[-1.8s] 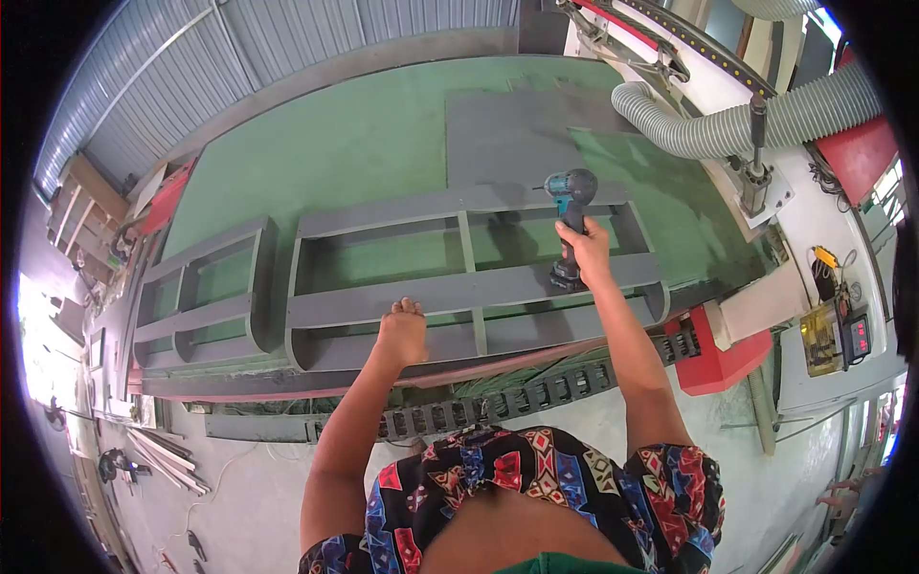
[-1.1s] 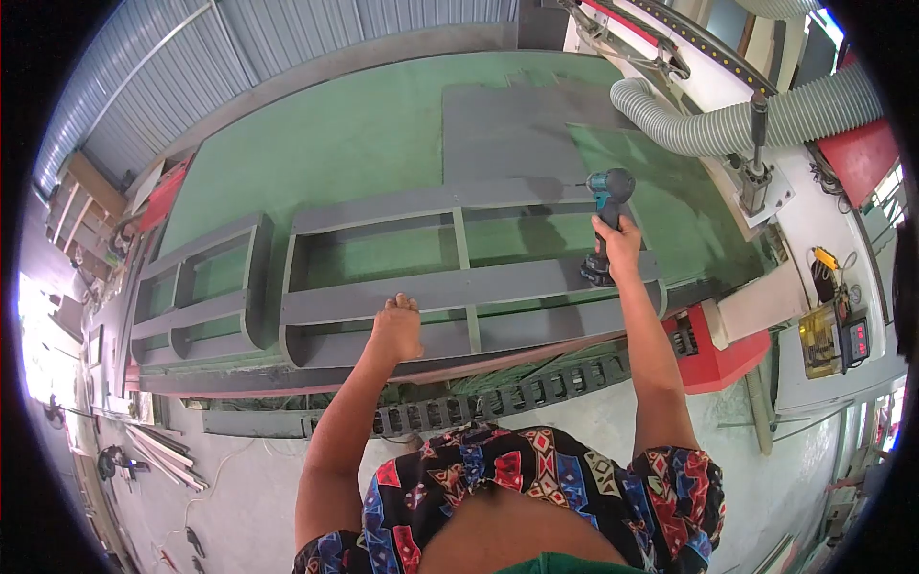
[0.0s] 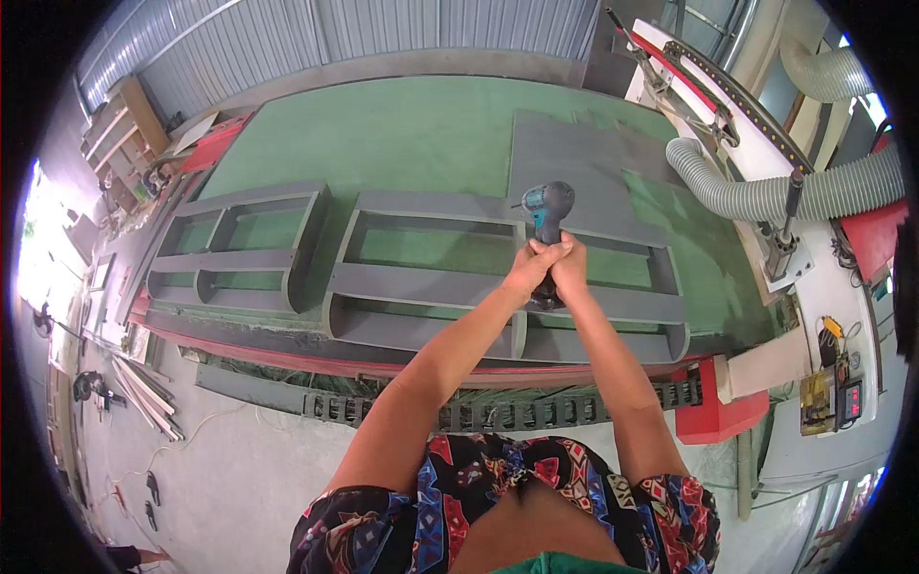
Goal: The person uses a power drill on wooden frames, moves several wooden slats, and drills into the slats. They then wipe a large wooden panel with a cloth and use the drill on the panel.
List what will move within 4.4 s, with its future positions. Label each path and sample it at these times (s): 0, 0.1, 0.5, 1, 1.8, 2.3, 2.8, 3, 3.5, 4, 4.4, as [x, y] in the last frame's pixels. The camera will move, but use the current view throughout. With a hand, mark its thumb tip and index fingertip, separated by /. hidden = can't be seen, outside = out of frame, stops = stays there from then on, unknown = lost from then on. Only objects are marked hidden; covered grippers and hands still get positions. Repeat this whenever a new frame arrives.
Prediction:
teal and black cordless drill: [547, 225] [542, 225] [524, 221] [480, 216] [435, 202] [403, 199] [367, 209] [357, 218] [348, 252] [340, 264] [346, 305]
left hand: [569, 243]/[559, 248] [562, 244]/[556, 247] [539, 244]/[531, 244] [492, 234]/[491, 236] [443, 218]/[446, 222] [408, 217]/[414, 218] [374, 225]/[380, 224] [369, 238]/[374, 231] [357, 274]/[365, 264] [349, 288]/[355, 276] [357, 334]/[361, 314]
right hand: [535, 242]/[547, 245] [530, 242]/[543, 246] [513, 238]/[528, 246] [472, 232]/[487, 236] [431, 220]/[446, 221] [404, 221]/[416, 220] [361, 227]/[380, 229] [351, 238]/[367, 237] [342, 273]/[357, 267] [337, 286]/[351, 279] [338, 328]/[353, 319]

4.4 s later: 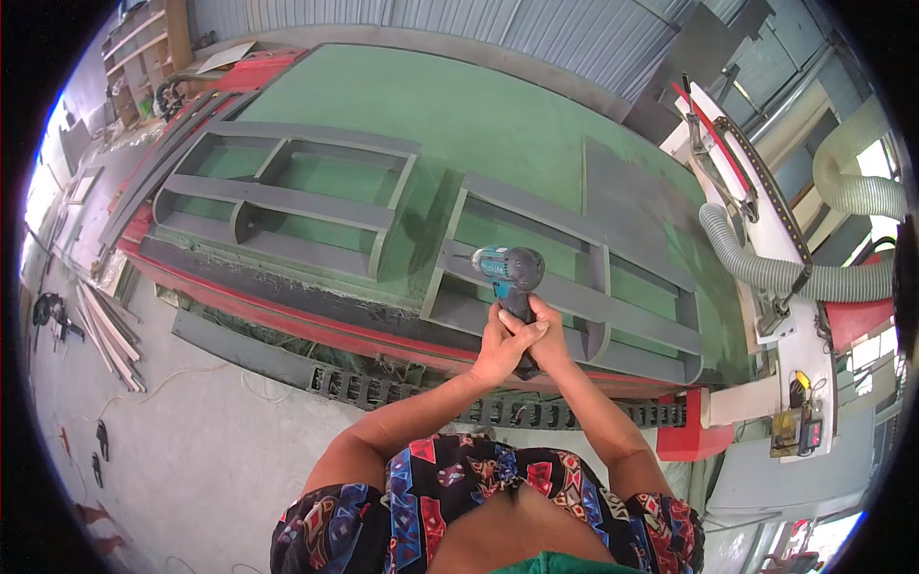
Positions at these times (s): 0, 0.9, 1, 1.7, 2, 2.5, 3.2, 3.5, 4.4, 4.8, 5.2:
teal and black cordless drill: [514, 291] [571, 328] [582, 331] [600, 337] [617, 349] [602, 346] [525, 348] [520, 349] [426, 319] [366, 299] [366, 294]
left hand: [540, 324]/[521, 303] [589, 366]/[569, 339] [597, 369]/[579, 342] [613, 373]/[598, 349] [626, 384]/[614, 360] [609, 387]/[594, 356] [551, 378]/[522, 354] [548, 379]/[520, 356] [437, 365]/[434, 330] [363, 346]/[376, 316] [364, 339]/[375, 311]
right hand: [504, 314]/[510, 306] [557, 348]/[563, 340] [567, 350]/[573, 341] [585, 355]/[590, 348] [605, 362]/[608, 359] [591, 363]/[594, 357] [519, 368]/[520, 350] [513, 368]/[515, 357] [411, 341]/[427, 331] [346, 317]/[366, 307] [345, 312]/[366, 301]

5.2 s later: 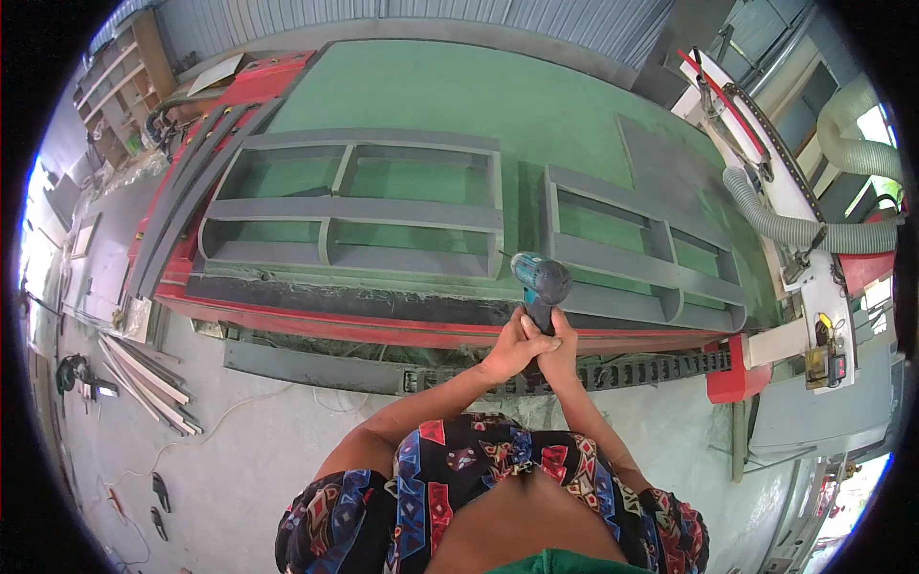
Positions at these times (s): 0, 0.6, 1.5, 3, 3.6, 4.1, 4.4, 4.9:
teal and black cordless drill: [540, 298] [544, 288] [551, 268] [524, 223] [520, 194] [520, 190] [519, 171] [512, 148]
left hand: [554, 339]/[546, 312] [559, 330]/[550, 304] [567, 308]/[557, 284] [534, 255]/[529, 240] [531, 219]/[527, 211] [530, 217]/[526, 210] [528, 197]/[527, 192] [520, 169]/[517, 169]
right hand: [527, 319]/[536, 305] [531, 310]/[539, 295] [539, 289]/[548, 273] [510, 240]/[523, 231] [508, 209]/[521, 207] [507, 204]/[520, 202] [507, 184]/[518, 186] [500, 160]/[513, 166]

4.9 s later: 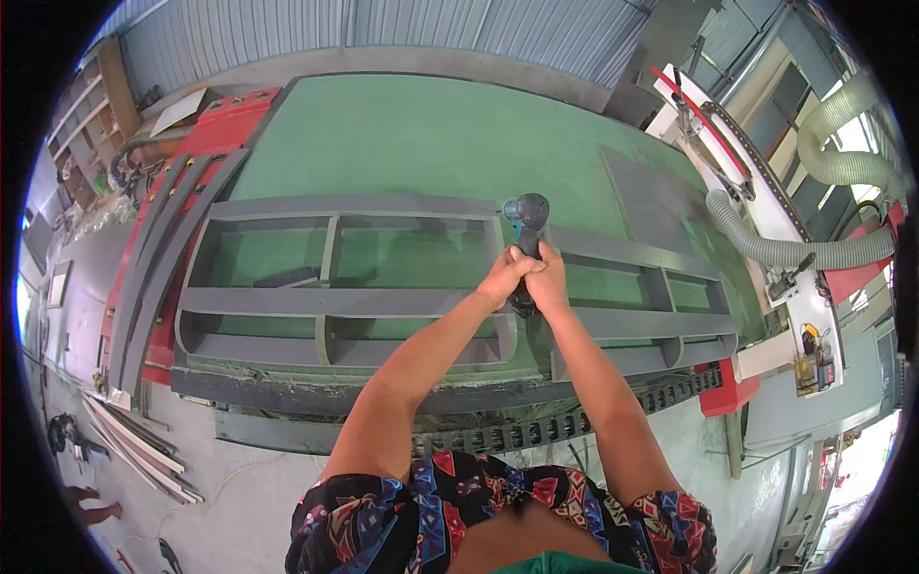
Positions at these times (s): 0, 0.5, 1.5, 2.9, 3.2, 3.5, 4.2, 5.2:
teal and black cordless drill: [528, 232] [514, 228] [468, 218] [391, 209] [381, 210] [370, 209] [359, 239] [397, 336]
left hand: [542, 262]/[532, 252] [529, 258]/[523, 250] [482, 245]/[478, 237] [405, 235]/[405, 227] [395, 237]/[398, 228] [381, 236]/[384, 226] [383, 267]/[377, 255] [418, 370]/[406, 341]
right hand: [516, 249]/[528, 251] [503, 247]/[517, 248] [458, 235]/[472, 238] [381, 230]/[396, 231] [373, 232]/[389, 233] [363, 231]/[376, 230] [351, 260]/[363, 255] [392, 363]/[399, 353]

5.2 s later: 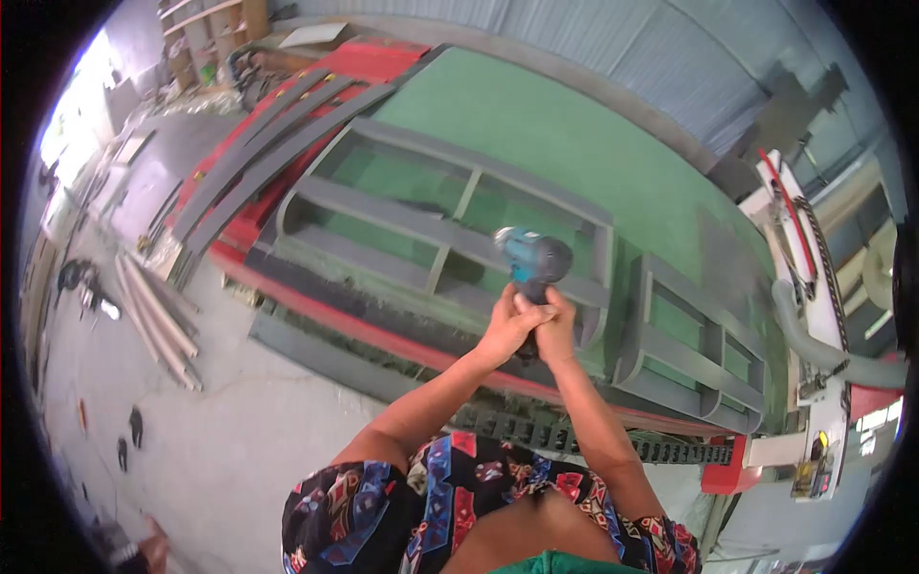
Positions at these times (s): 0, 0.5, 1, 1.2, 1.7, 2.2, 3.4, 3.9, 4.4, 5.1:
teal and black cordless drill: [534, 277] [551, 345] [561, 341] [536, 312] [479, 285] [500, 294] [557, 317] [565, 321] [595, 339] [620, 350]
left hand: [549, 308]/[537, 286] [560, 376]/[551, 351] [568, 377]/[563, 352] [542, 354]/[540, 329] [482, 322]/[486, 300] [499, 333]/[504, 314] [552, 355]/[556, 337] [557, 357]/[563, 343] [585, 370]/[588, 357] [610, 378]/[613, 370]
right hand: [521, 298]/[527, 294] [534, 364]/[541, 352] [541, 361]/[553, 349] [516, 337]/[528, 326] [457, 307]/[474, 299] [477, 315]/[493, 309] [533, 333]/[544, 329] [541, 336]/[554, 332] [573, 348]/[583, 346] [600, 357]/[611, 356]

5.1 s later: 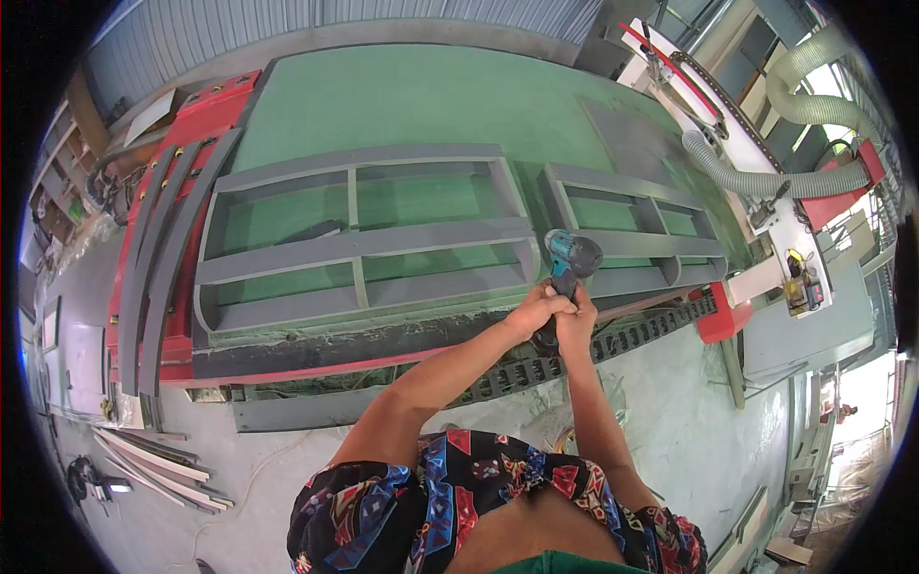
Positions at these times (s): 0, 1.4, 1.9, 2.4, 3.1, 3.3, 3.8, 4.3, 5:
teal and black cordless drill: [567, 273] [460, 271] [417, 289] [410, 297] [423, 323] [423, 324] [432, 333] [429, 325] [446, 322]
left hand: [570, 303]/[570, 293] [475, 307]/[469, 286] [439, 322]/[430, 300] [435, 329]/[425, 310] [450, 350]/[438, 332] [450, 351]/[437, 332] [460, 358]/[446, 341] [453, 353]/[442, 334] [468, 352]/[458, 333]
right hand: [551, 288]/[561, 281] [447, 301]/[456, 288] [411, 321]/[419, 304] [407, 329]/[414, 310] [421, 354]/[427, 337] [420, 354]/[426, 337] [432, 364]/[438, 348] [427, 355]/[434, 338] [441, 352]/[447, 334]

